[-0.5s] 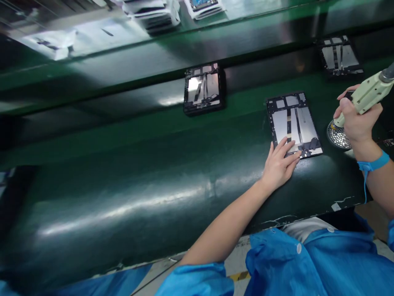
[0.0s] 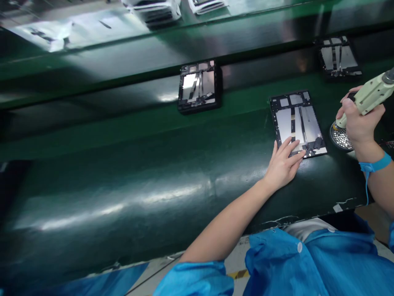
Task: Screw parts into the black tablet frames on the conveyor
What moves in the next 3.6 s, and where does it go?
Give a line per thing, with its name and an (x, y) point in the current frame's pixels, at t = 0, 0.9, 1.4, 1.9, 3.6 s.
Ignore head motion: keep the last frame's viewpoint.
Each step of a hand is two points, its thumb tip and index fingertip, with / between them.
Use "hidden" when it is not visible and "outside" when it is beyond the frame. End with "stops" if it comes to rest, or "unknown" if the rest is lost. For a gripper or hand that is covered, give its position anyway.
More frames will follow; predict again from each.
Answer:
pale green electric screwdriver: (371, 95) (347, 128) (343, 130) (373, 103) (339, 128)
left hand: (299, 160)/(305, 154) (302, 158)/(309, 151) (302, 159)/(309, 152) (302, 158)/(308, 153) (306, 163)/(309, 142)
right hand: (342, 101)/(348, 96) (313, 137)/(318, 125) (307, 142)/(314, 129) (357, 97)/(364, 91) (306, 140)/(312, 126)

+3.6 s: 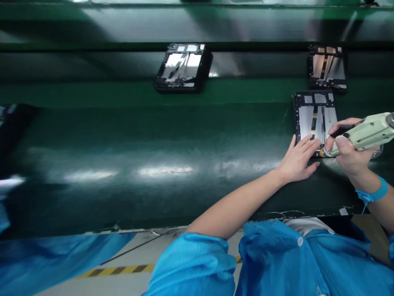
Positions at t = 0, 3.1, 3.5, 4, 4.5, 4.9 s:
pale green electric screwdriver: (367, 133) outside outside outside stops
black tablet frame: (316, 123) (213, 76) stops
black tablet frame: (328, 67) hidden (298, 89) (237, 132) (256, 176) (322, 173)
thin black flex cable: hidden hidden (283, 161) (305, 164) (326, 169) (373, 200)
right hand: (333, 139)/(341, 127) (385, 117)/(386, 116) (382, 116)/outside (313, 165)/(309, 156) (316, 170)/(314, 167) (375, 203)/(350, 182)

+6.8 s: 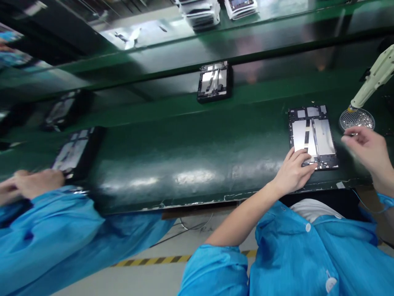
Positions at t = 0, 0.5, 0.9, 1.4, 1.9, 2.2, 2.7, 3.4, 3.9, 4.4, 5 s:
pale green electric screwdriver: (377, 76) (383, 67) (377, 72) (371, 74) (372, 75) (353, 81) (328, 87) (344, 81) (365, 76) (364, 78) (340, 85)
black tablet frame: (312, 137) (312, 118) (311, 115) (311, 114) stops
left hand: (312, 170)/(316, 167) (314, 150)/(317, 148) (312, 146)/(316, 143) (312, 145)/(316, 142) (312, 144)/(316, 141) stops
right hand: (342, 138)/(348, 130) (358, 77)/(367, 75) (355, 87)/(366, 81) (352, 90)/(363, 83) (351, 91)/(363, 83) (350, 94)/(363, 83) (324, 112)/(332, 100) (335, 104)/(346, 96) (352, 90)/(362, 85) (351, 93)/(361, 86) (343, 98)/(355, 89)

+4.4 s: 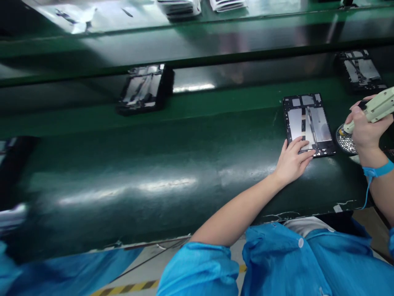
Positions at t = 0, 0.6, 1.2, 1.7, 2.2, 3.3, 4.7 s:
pale green electric screwdriver: (378, 108) (369, 125) (348, 132) (346, 132) (391, 124) outside (387, 113)
black tablet frame: (307, 126) (305, 127) (299, 128) (300, 128) (285, 86) (194, 85) (194, 85)
black tablet frame: (360, 72) (360, 72) (360, 72) (360, 72) (360, 72) (354, 84) (326, 168)
right hand: (352, 110)/(361, 104) (347, 120)/(360, 112) (319, 136)/(328, 125) (316, 137)/(322, 130) (372, 116)/(384, 109) (378, 116)/(384, 111) (358, 113)/(367, 108)

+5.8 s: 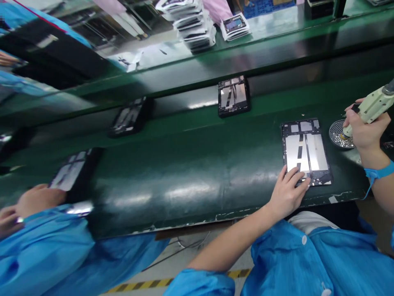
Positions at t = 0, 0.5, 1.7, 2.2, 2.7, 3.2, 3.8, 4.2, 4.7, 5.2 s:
pale green electric screwdriver: (373, 106) (370, 102) (366, 103) (336, 121) (333, 124) (363, 105) (361, 104) (361, 105) (335, 117) (325, 123)
black tablet frame: (305, 152) (302, 136) (299, 130) (296, 124) (295, 122) (296, 123) (296, 122) (295, 123) stops
left hand: (305, 187)/(309, 182) (306, 165)/(310, 162) (307, 161)/(310, 157) (309, 153)/(311, 150) (309, 154)/(311, 150) (308, 153)/(310, 151) (308, 154)/(310, 150) (307, 153)/(310, 150) (312, 158)/(309, 146) (312, 157)/(311, 147)
right hand: (346, 112)/(354, 104) (344, 105)/(351, 98) (345, 102)/(353, 97) (309, 129)/(316, 119) (307, 130)/(314, 122) (346, 102)/(357, 94) (341, 107)/(349, 99) (340, 107)/(351, 100) (312, 120)/(320, 113) (301, 130)/(308, 122)

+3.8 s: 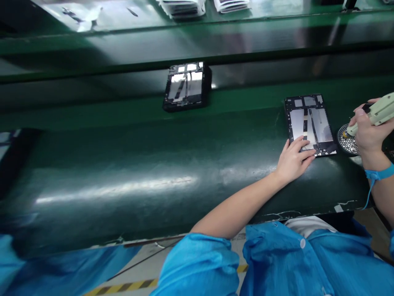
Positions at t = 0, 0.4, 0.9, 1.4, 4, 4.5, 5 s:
pale green electric screwdriver: (379, 112) (378, 112) (363, 125) (349, 130) hidden (375, 112) (375, 116)
black tablet frame: (310, 125) (309, 125) (307, 126) (306, 126) (272, 70) stops
left hand: (312, 157)/(314, 154) (312, 157)/(314, 154) (316, 162)/(313, 149) (316, 161)/(316, 150) (297, 146)/(296, 147) (295, 146)/(294, 147) (326, 112)/(324, 115)
right hand: (356, 112)/(365, 104) (356, 112)/(367, 105) (333, 125)/(343, 118) (318, 135)/(327, 126) unknown

